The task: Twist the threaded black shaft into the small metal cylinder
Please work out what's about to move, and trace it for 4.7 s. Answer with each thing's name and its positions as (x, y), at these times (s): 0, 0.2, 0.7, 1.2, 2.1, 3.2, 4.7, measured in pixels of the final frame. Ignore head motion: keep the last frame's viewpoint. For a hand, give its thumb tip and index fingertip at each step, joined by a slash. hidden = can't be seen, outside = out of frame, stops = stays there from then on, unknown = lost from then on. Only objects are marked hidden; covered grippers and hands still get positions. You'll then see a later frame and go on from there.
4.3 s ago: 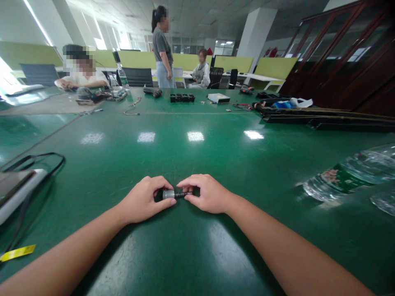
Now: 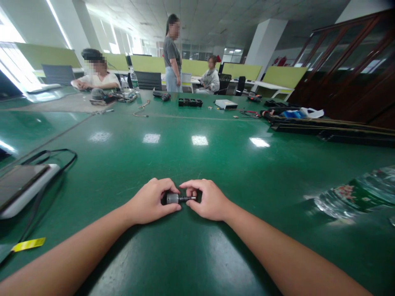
black threaded coil piece: (184, 199) (186, 199) (186, 198) (186, 199) (186, 198) (201, 193) (184, 198)
right hand: (190, 203)/(180, 190) (190, 203)/(181, 194) (189, 204)/(182, 197) (185, 204)/(181, 197) (187, 204)/(183, 199) (198, 197)/(197, 197) (188, 202)/(181, 197)

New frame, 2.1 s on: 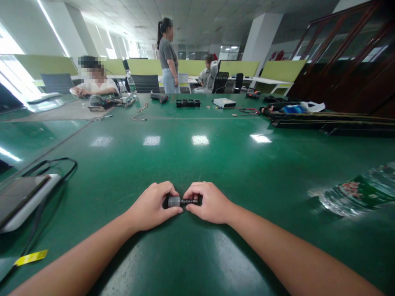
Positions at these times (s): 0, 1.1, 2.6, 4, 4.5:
black threaded coil piece: (188, 201) (202, 195) (186, 201) stops
right hand: (189, 207)/(185, 203) (200, 200)/(199, 200) (189, 206)/(183, 201) (188, 208)/(184, 202) (189, 206)/(187, 203)

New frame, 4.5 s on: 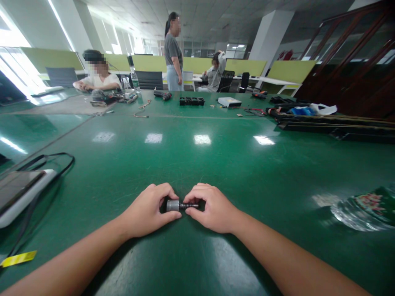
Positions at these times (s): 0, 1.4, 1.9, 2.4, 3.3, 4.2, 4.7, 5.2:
small metal cylinder with shaft: (173, 206) (167, 197) (168, 198) (168, 196) (173, 202) (174, 201) (172, 200) (170, 198)
black threaded coil piece: (188, 206) (202, 193) (199, 195) (180, 198) (186, 202) (187, 202) (197, 199) (201, 194)
left hand: (180, 214)/(175, 204) (174, 206)/(172, 197) (174, 207)/(172, 197) (174, 200)/(175, 195) (178, 211)/(174, 201) (179, 210)/(175, 200) (178, 209)/(174, 200) (176, 205)/(173, 197)
right hand: (188, 211)/(186, 207) (197, 198)/(197, 197) (192, 201)/(191, 198) (193, 206)/(183, 193) (187, 207)/(183, 202) (188, 208)/(185, 203) (193, 203)/(192, 201) (197, 198)/(197, 199)

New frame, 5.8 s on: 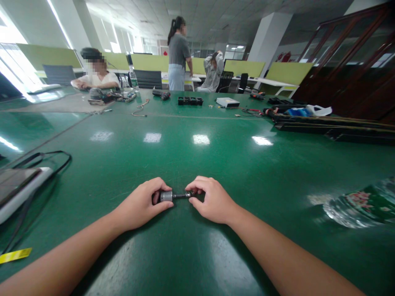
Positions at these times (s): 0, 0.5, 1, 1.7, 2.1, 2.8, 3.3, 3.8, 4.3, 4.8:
black threaded coil piece: (192, 194) (181, 196) (179, 198) (181, 199) (183, 199) (185, 199) (187, 197) (198, 191) (180, 196) (179, 197)
right hand: (192, 199)/(186, 194) (190, 200)/(183, 192) (188, 200)/(179, 189) (185, 204)/(178, 193) (182, 206)/(178, 200) (184, 203)/(181, 200) (187, 201)/(185, 199) (197, 194)/(191, 193) (190, 200)/(179, 189) (188, 200)/(178, 191)

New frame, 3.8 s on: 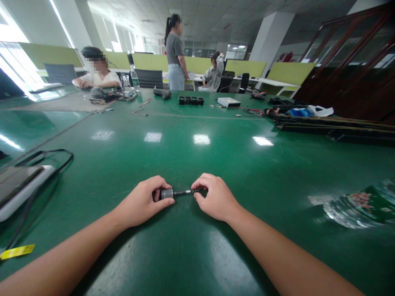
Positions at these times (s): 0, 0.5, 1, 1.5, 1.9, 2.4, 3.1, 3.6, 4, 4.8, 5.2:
black threaded coil piece: (199, 190) (181, 195) (179, 196) (184, 199) (185, 199) (185, 198) (198, 191) (182, 197) (183, 199) stops
left hand: (174, 199)/(170, 193) (173, 201)/(171, 194) (174, 201)/(173, 195) (176, 208)/(174, 198) (177, 205)/(174, 198) (177, 205)/(174, 198) (176, 201)/(171, 196) (175, 206)/(173, 196) stops
right hand: (197, 194)/(192, 192) (191, 199)/(180, 188) (188, 199)/(179, 190) (183, 205)/(179, 199) (184, 204)/(181, 200) (185, 203)/(184, 200) (198, 195)/(193, 193) (188, 199)/(181, 189) (187, 205)/(178, 192) (183, 204)/(178, 199) (185, 204)/(181, 200)

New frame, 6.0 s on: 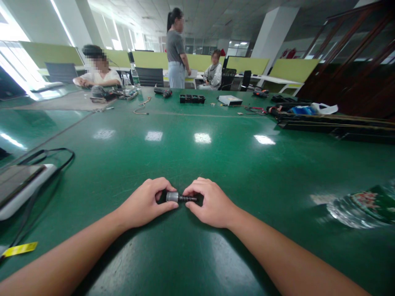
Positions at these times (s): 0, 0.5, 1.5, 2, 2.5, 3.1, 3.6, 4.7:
black threaded coil piece: (188, 198) (196, 192) (181, 195) (182, 197) (185, 197) (186, 198) (187, 198) (199, 189)
right hand: (188, 204)/(185, 200) (195, 195)/(193, 193) (188, 198)/(182, 188) (187, 201)/(182, 195) (184, 202)/(180, 198) (186, 202)/(182, 199) (185, 203)/(184, 199) (197, 192)/(195, 191)

